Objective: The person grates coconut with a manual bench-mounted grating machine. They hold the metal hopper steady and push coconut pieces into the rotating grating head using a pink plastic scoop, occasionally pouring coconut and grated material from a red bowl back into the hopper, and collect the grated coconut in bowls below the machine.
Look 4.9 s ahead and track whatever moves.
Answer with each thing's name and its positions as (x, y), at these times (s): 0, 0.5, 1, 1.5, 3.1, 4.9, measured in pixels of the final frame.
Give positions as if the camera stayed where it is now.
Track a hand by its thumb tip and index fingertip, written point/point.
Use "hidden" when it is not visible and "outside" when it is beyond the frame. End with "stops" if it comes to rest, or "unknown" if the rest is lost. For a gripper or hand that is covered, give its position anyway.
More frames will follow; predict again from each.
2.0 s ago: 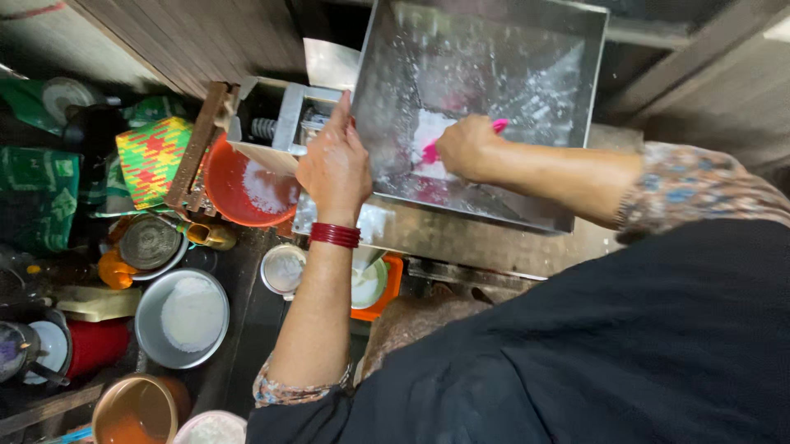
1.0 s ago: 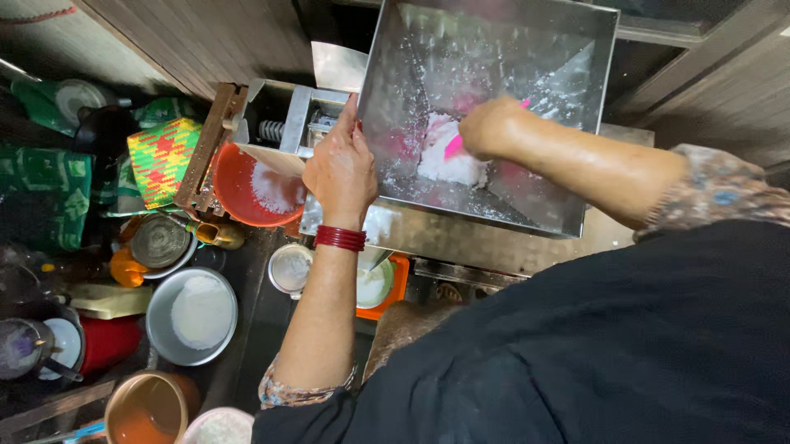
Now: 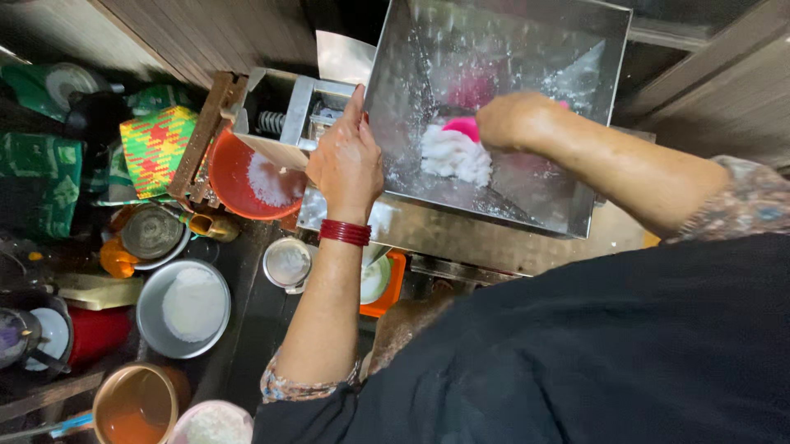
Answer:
pink plastic scoop: (470, 127) (455, 144) (474, 141) (490, 129) (453, 112) (523, 127)
left hand: (363, 118)/(359, 84) (364, 120)/(361, 86) (364, 121)/(362, 88) (365, 120)/(362, 88) (365, 123)/(362, 90) (392, 134)/(389, 127)
right hand: (497, 136)/(500, 134) (474, 148)/(482, 146) (491, 139)/(498, 138) (516, 133)/(524, 131) (459, 137)/(482, 130) (532, 144)/(532, 130)

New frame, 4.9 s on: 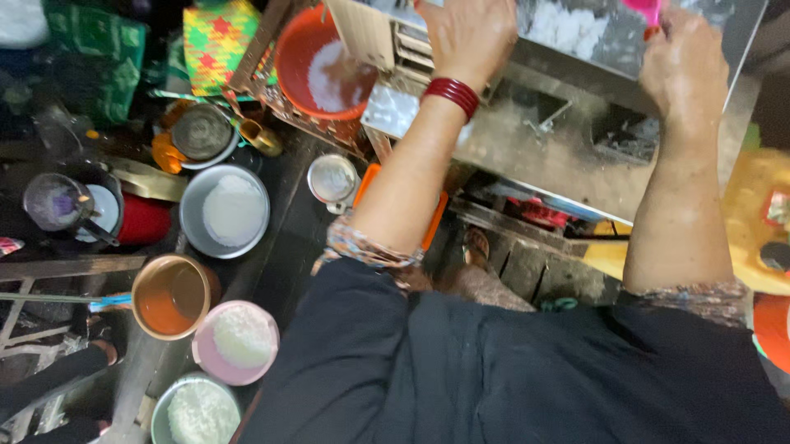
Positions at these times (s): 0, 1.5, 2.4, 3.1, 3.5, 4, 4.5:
left hand: (499, 3)/outside outside outside outside outside outside outside
right hand: (657, 30)/(657, 17) (654, 41)/(657, 12) (649, 46)/(651, 22) (655, 39)/(658, 9) stops

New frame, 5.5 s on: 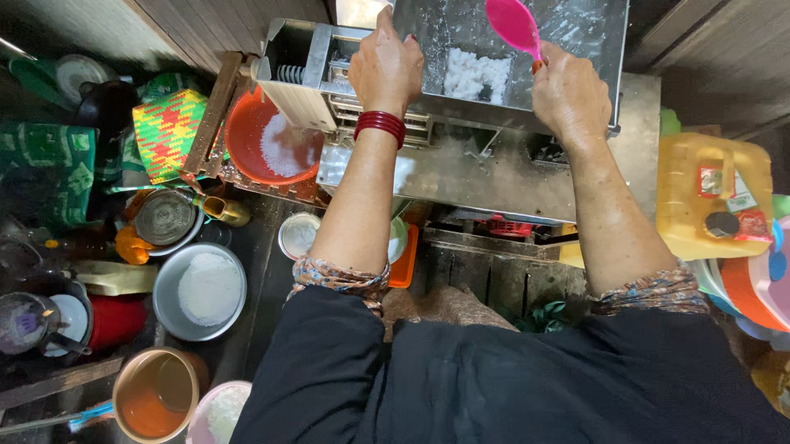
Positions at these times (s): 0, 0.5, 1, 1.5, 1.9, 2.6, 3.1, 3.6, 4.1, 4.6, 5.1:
pink plastic scoop: (525, 36) (523, 36) (522, 38) (519, 39) (519, 43) (497, 53) (464, 57) (473, 77) (487, 64) (481, 107) (459, 99)
left hand: (410, 39)/(385, 6) (410, 38)/(385, 5) (410, 39)/(384, 5) (410, 40)/(384, 7) (411, 49)/(379, 11) (411, 62)/(378, 11) (407, 62)/(379, 14) (407, 63)/(378, 15) (406, 65)/(377, 18) stops
right hand: (542, 67)/(536, 47) (539, 66)/(535, 47) (539, 68)/(535, 49) (538, 69)/(533, 50) (532, 74)/(529, 49) (523, 76)/(514, 43) (493, 44)/(501, 43) (483, 57)/(494, 56) (519, 54)/(523, 48) (501, 104)/(507, 104) (478, 102)/(482, 99)

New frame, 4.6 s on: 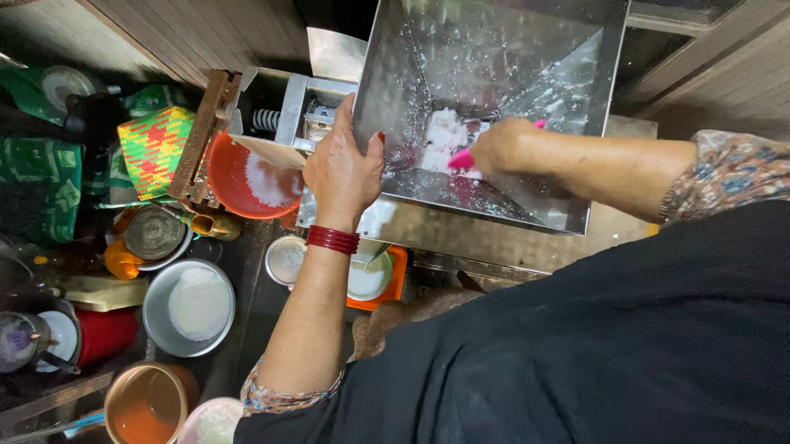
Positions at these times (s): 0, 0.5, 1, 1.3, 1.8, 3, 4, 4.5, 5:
pink plastic scoop: (467, 158) (443, 150) (451, 143) (441, 130) (460, 129) (436, 149) (445, 155) (445, 131) (454, 134)
right hand: (487, 159)/(494, 156) (462, 156)/(468, 150) (477, 140)/(482, 137) (460, 147)/(466, 137) (477, 142)/(481, 142) (460, 140)/(459, 137) (467, 150)/(472, 146) (468, 129)/(475, 127) (476, 141)/(485, 136)

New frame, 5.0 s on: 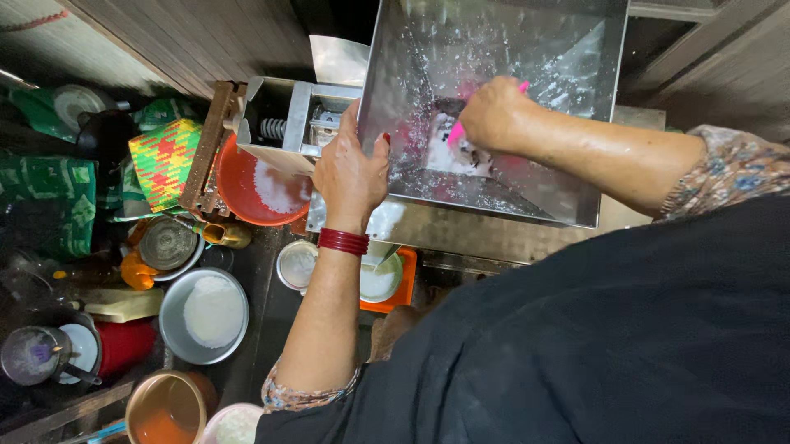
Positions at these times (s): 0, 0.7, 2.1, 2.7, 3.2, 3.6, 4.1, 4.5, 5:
pink plastic scoop: (458, 131) (455, 153) (463, 140) (457, 109) (495, 107) (525, 90) (531, 77) stops
right hand: (480, 137)/(489, 131) (469, 141)/(480, 139) (489, 147)/(496, 146) (475, 125)/(483, 123) (535, 117)/(512, 102) (551, 115)/(536, 87) (552, 105)/(545, 74) stops

